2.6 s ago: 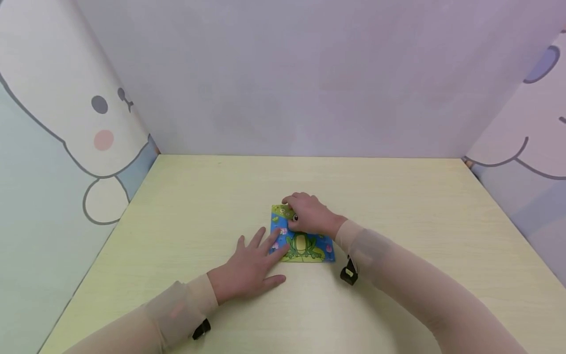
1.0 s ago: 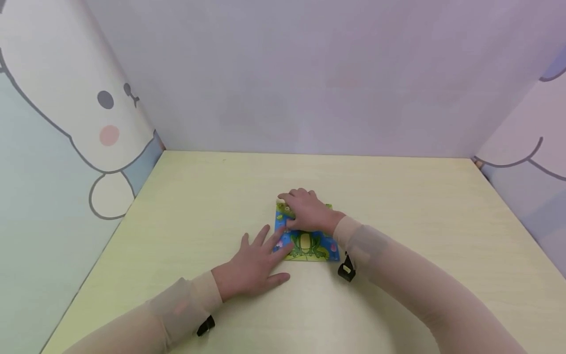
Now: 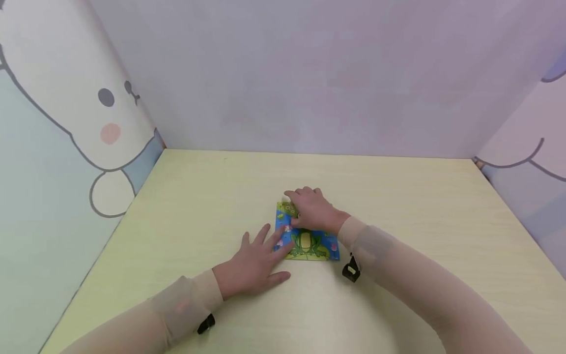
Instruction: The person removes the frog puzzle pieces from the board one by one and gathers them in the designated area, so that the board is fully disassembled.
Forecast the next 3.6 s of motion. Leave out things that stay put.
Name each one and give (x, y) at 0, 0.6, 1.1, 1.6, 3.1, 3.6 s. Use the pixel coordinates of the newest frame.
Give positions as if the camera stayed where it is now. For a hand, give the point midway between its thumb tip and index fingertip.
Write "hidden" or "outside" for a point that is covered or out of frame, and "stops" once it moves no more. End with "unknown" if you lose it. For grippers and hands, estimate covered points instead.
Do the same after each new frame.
green and blue corner puzzle piece: (287, 209) (287, 209) (287, 209) (288, 209) (357, 210) (359, 212)
right hand: (287, 209) (286, 211) (286, 212) (285, 212) (360, 203) (364, 201)

